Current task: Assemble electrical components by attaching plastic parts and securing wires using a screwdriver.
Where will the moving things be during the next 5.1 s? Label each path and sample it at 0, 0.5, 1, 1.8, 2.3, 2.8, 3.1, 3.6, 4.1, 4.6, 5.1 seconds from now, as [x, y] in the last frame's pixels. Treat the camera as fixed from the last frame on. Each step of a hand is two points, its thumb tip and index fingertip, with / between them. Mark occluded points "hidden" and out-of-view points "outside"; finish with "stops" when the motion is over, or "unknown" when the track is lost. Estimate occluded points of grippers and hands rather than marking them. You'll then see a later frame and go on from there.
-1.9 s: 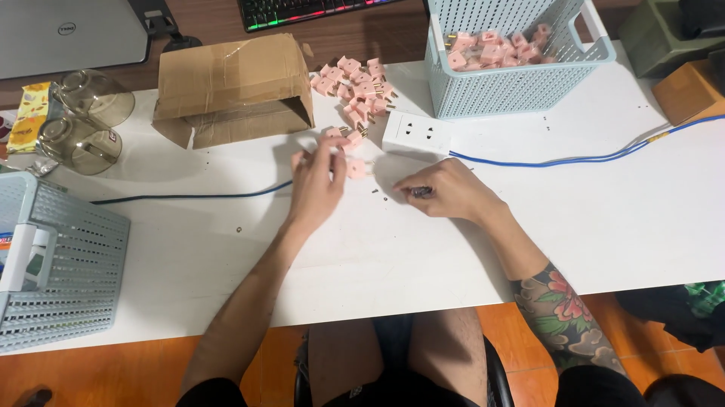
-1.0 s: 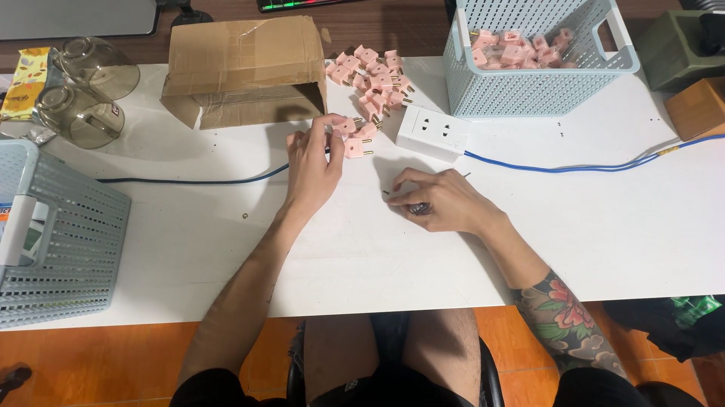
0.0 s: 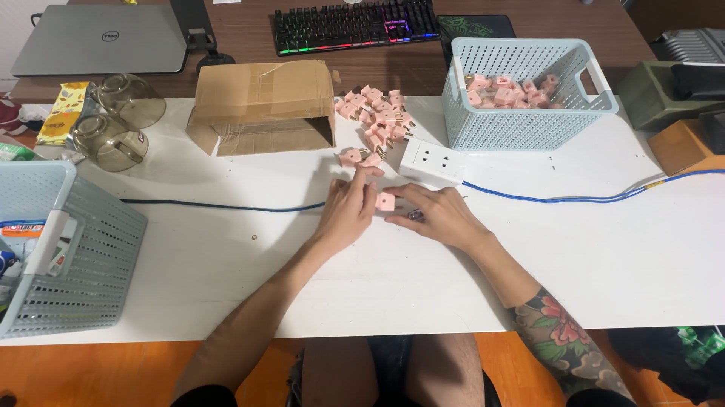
clear-handled screwdriver: [416, 215] [417, 217] [414, 222] [440, 195] [430, 185] [429, 174] [416, 184] [413, 194] [414, 188] [412, 191] [410, 193]
pink plug body with metal prongs: [385, 202] [391, 210] [392, 222] [397, 219] [397, 219] [393, 214] stops
pink plug cover: [385, 200] [395, 202] [399, 208] [421, 183] [427, 187] stops
left hand: [374, 189]/[381, 179] [383, 199]/[391, 186] [389, 230]/[393, 201] [392, 231]/[391, 188] [398, 230]/[400, 214] [397, 223]/[398, 206] [397, 223]/[392, 212] stops
right hand: [389, 218]/[390, 194] [397, 221]/[393, 209] [399, 231]/[398, 219] [417, 195]/[414, 187] [415, 194]/[415, 180] [420, 179]/[419, 155] [416, 186]/[406, 165] [418, 191]/[404, 178] [408, 198]/[407, 173] [408, 197]/[406, 173] [400, 203]/[402, 178]

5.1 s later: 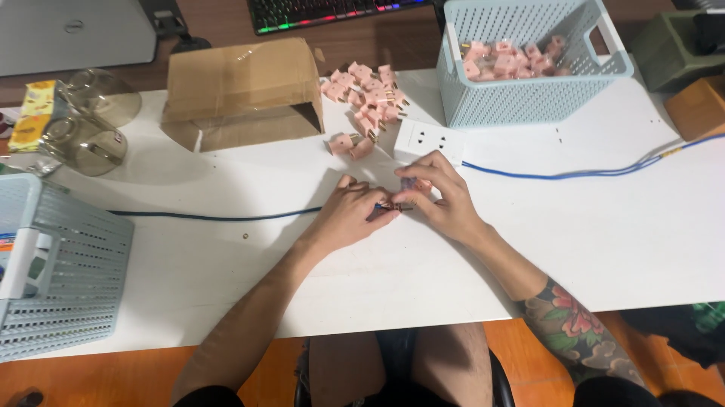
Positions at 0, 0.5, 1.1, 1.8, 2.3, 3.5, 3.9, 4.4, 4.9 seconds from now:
clear-handled screwdriver: [408, 185] [408, 180] [407, 176] [430, 159] [421, 163] [409, 176] [400, 173] stops
left hand: [399, 214]/[387, 204] [396, 213]/[386, 199] [395, 210]/[386, 196] [350, 184]/[352, 167] [352, 186]/[356, 169] [390, 215]/[388, 213] stops
right hand: [397, 196]/[398, 170] [407, 184]/[401, 159] [405, 184]/[402, 157] [435, 159]/[442, 131] [419, 167]/[425, 136] [409, 180]/[404, 156] [394, 177]/[387, 160] [403, 171]/[393, 147] [396, 177]/[393, 154]

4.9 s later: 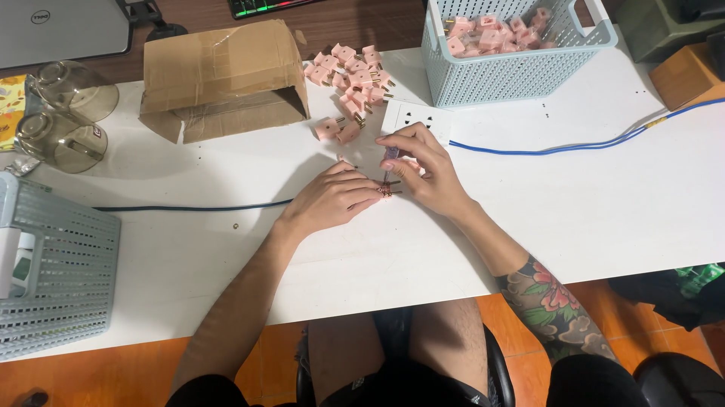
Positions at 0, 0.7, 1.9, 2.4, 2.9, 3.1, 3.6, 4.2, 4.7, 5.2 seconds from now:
clear-handled screwdriver: [391, 157] [390, 158] [392, 159] [393, 161] [386, 159] [378, 162] [397, 174] [391, 178] [389, 167] [404, 142]
dark blue cable: [207, 208] [204, 209] [207, 210] [211, 211] [198, 210] [190, 211] [192, 214] stops
right hand: [384, 163]/[380, 139] [385, 165]/[378, 140] [382, 172]/[376, 146] [389, 162]/[378, 142] [389, 162]/[378, 139] [377, 167]/[366, 144] [377, 177]/[381, 173] [376, 185]/[379, 178] [381, 177]/[372, 165] [398, 148]/[401, 112]

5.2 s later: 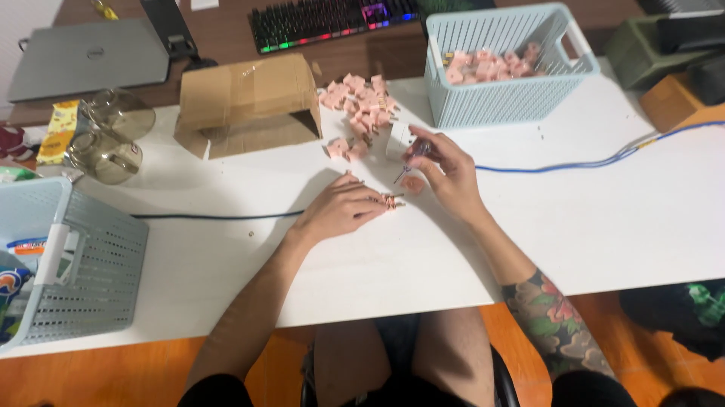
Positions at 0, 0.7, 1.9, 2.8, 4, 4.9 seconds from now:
clear-handled screwdriver: [416, 155] [405, 159] [401, 175] [400, 180] [402, 202] [400, 208]
pink plug body with metal prongs: [389, 202] [389, 202] [390, 205] [388, 207] [390, 218] [389, 219]
dark blue cable: [224, 217] [225, 217] [225, 221] [225, 224] [234, 235] [234, 236]
left hand: [384, 211]/[387, 210] [385, 211]/[387, 211] [386, 215]/[385, 214] [386, 218]/[383, 216] [386, 228]/[384, 226] [388, 230]/[385, 228]
right hand: [410, 160]/[413, 127] [402, 166]/[401, 130] [395, 187]/[392, 158] [393, 193]/[400, 168] [391, 216]/[395, 192] [391, 216]/[389, 204]

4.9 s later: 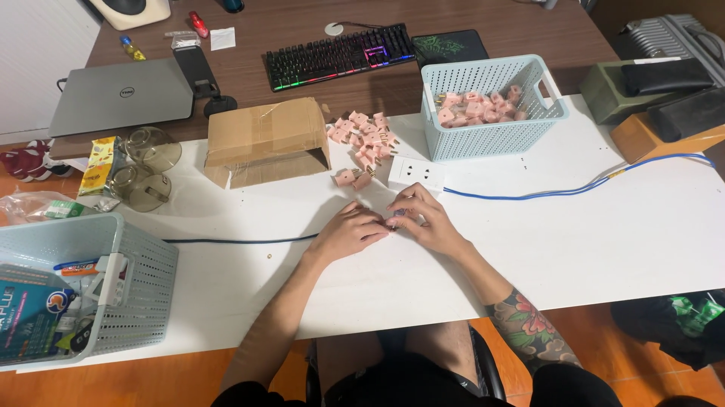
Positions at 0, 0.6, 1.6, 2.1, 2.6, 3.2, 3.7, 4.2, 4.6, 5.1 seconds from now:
clear-handled screwdriver: [399, 214] [399, 210] [401, 216] [399, 219] [400, 216] [404, 229] stops
right hand: [391, 221]/[389, 209] [397, 213]/[387, 200] [401, 215]/[390, 206] [397, 222]/[390, 210] [394, 221]/[389, 203] [389, 233]/[395, 231] [391, 234]/[395, 233] [389, 237]/[392, 231] [391, 237]/[394, 233] [389, 239]/[389, 218]

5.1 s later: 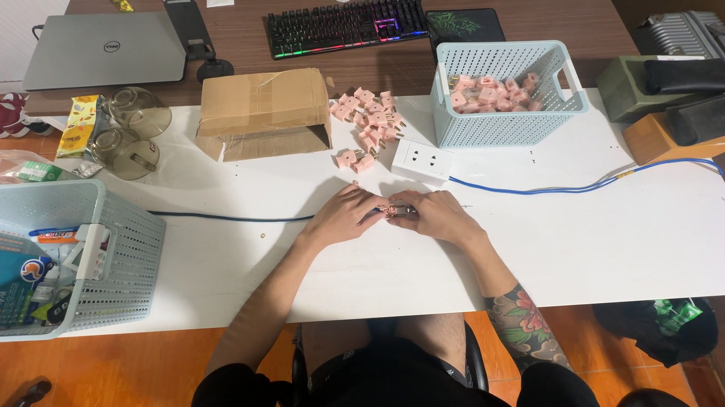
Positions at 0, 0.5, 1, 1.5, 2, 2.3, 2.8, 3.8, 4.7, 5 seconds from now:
dark blue cable: [236, 218] [236, 220] [234, 220] [234, 221] [235, 220] [235, 220] [236, 221] [239, 222] [224, 233] [229, 235]
left hand: [384, 218]/[387, 205] [379, 211]/[383, 206] [378, 209]/[382, 205] [380, 216]/[385, 209] [383, 222]/[387, 209] [383, 223]/[387, 207] [383, 216]/[386, 206] [386, 212]/[384, 208] [350, 214]/[359, 207] [370, 216]/[377, 201]
right hand: [391, 221]/[393, 199] [392, 218]/[394, 204] [389, 221]/[393, 206] [396, 221]/[400, 205] [403, 208]/[403, 206] [402, 208]/[403, 207] [400, 208]/[402, 207] [393, 210]/[391, 206] stops

